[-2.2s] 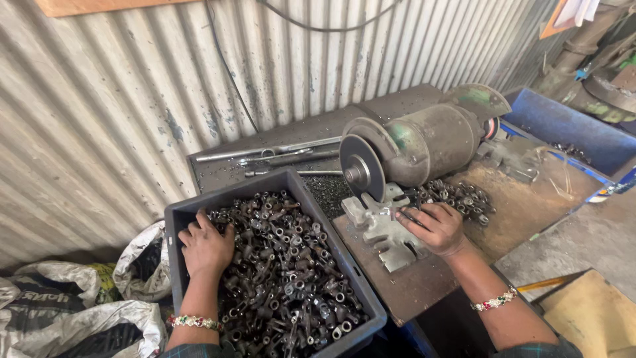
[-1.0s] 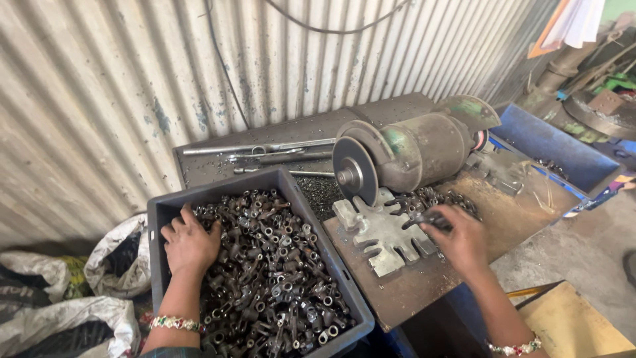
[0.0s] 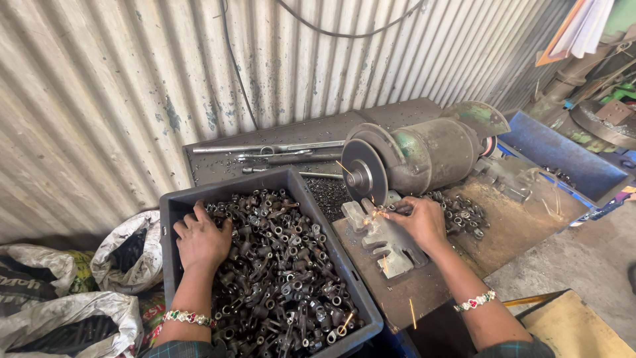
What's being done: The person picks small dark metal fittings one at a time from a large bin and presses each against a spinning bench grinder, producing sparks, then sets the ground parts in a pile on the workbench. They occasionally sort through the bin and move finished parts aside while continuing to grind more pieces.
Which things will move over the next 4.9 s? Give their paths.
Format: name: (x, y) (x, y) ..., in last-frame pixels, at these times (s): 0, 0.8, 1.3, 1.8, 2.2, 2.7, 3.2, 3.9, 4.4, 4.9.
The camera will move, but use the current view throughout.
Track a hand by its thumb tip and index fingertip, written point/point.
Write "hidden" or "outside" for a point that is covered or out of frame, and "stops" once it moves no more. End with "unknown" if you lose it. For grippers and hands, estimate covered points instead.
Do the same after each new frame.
small dark metal fitting: (396, 209) (393, 207) (395, 214) (390, 209) (451, 261) hidden hidden hidden hidden hidden
small dark metal fitting: hidden hidden hidden hidden hidden hidden hidden (435, 225) (409, 212) (400, 205)
right hand: (387, 216)/(397, 206) (386, 217)/(396, 206) (396, 223)/(397, 215) (391, 215)/(395, 208) (458, 272)/(457, 251) (444, 231)/(461, 217) (458, 234)/(471, 217) (425, 230)/(427, 218) (399, 219)/(408, 208) (392, 211)/(399, 200)

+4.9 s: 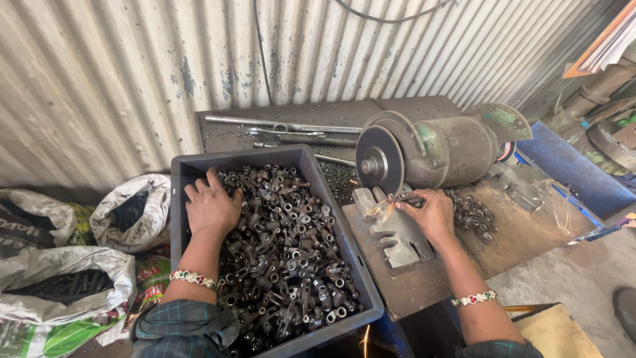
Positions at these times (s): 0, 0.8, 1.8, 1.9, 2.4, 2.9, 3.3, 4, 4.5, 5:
small dark metal fitting: hidden hidden hidden (477, 216) (437, 215) (416, 207) (412, 199) (411, 202) (462, 247) hidden
right hand: (398, 206)/(407, 197) (408, 207)/(409, 200) (497, 246)/(499, 232) (465, 220)/(473, 210) (425, 221)/(434, 204) (404, 214)/(415, 204) (400, 205)/(409, 196) (409, 208)/(415, 197) (463, 254)/(464, 234) (473, 223)/(461, 206)

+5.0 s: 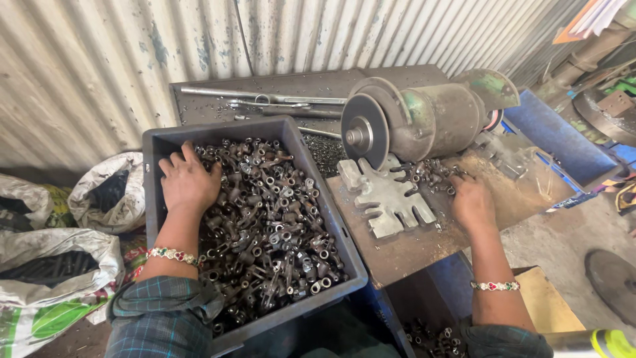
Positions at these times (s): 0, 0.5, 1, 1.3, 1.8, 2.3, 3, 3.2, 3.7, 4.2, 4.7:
small dark metal fitting: hidden (411, 180) (401, 182) (399, 175) (395, 167) (392, 170) (390, 176) (387, 175) hidden hidden hidden
small dark metal fitting: hidden hidden hidden hidden hidden hidden hidden hidden (489, 204) (426, 190) (394, 187)
left hand: (219, 166)/(184, 144) (222, 165)/(187, 143) (225, 164)/(191, 143) (224, 165)/(190, 143) (224, 166)/(189, 144) (222, 167)/(189, 145) (217, 170)/(185, 147) (214, 172)/(181, 151) (207, 175)/(172, 153) (211, 171)/(180, 149) (216, 172)/(184, 148)
right hand: (458, 193)/(447, 176) (402, 185)/(407, 172) (398, 190)/(404, 175) (392, 182)/(400, 169) (384, 177)/(392, 167) (383, 179)/(393, 167) (380, 183)/(390, 171) (373, 184)/(385, 172) (482, 214)/(487, 204) (425, 198)/(424, 180) (386, 196)/(395, 182)

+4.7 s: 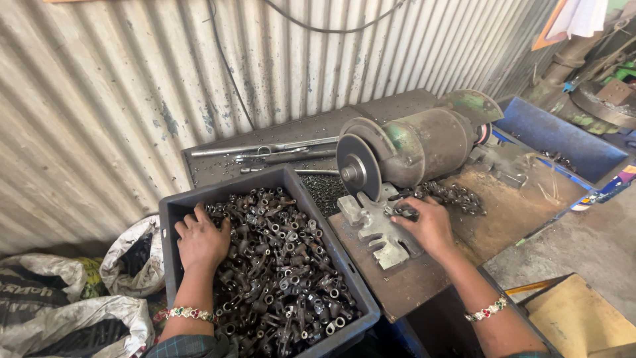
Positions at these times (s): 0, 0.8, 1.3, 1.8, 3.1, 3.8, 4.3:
small dark metal fitting: (401, 211) (389, 200) (389, 199) (390, 198) hidden hidden hidden
small dark metal fitting: hidden hidden hidden hidden hidden (405, 217) (398, 204)
right hand: (394, 221)/(401, 205) (385, 206)/(390, 194) (387, 206)/(393, 194) (387, 206)/(393, 195) (441, 215)/(438, 196) (398, 226)/(399, 211) (385, 211)/(396, 205)

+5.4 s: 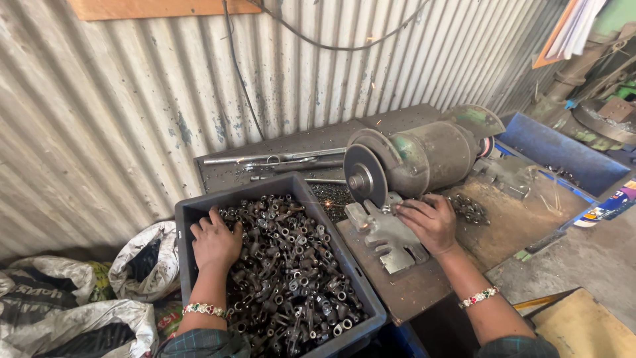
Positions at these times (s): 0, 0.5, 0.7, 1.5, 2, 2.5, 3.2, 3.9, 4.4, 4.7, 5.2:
small dark metal fitting: (396, 209) (398, 209) (393, 210) (538, 255) hidden hidden hidden hidden hidden hidden hidden
small dark metal fitting: hidden hidden hidden hidden hidden (410, 220) (405, 215) (399, 207) (394, 209) (398, 213) (414, 231)
right hand: (401, 215)/(400, 207) (388, 216)/(399, 206) (391, 217)/(397, 209) (514, 261)/(513, 243) (473, 230)/(484, 212) (401, 228)/(405, 211) (394, 224)/(405, 216) (393, 216)/(402, 204) (399, 215)/(398, 206) (397, 219)/(401, 208) (408, 233)/(404, 231)

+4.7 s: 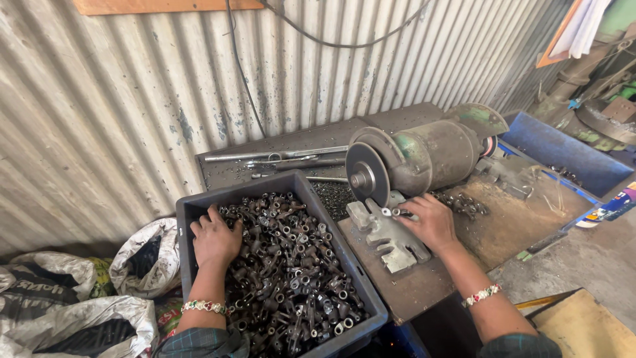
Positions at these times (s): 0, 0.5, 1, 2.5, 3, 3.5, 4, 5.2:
small dark metal fitting: (399, 212) (415, 230) (511, 285) hidden hidden hidden hidden hidden
small dark metal fitting: hidden hidden hidden (409, 219) (416, 235) (430, 246) hidden hidden
right hand: (398, 218)/(403, 207) (410, 232)/(406, 230) (503, 279)/(500, 265) (415, 215)/(425, 221) (406, 240)/(407, 220) (429, 254)/(428, 234) (449, 228)/(454, 212) (410, 222)/(411, 219)

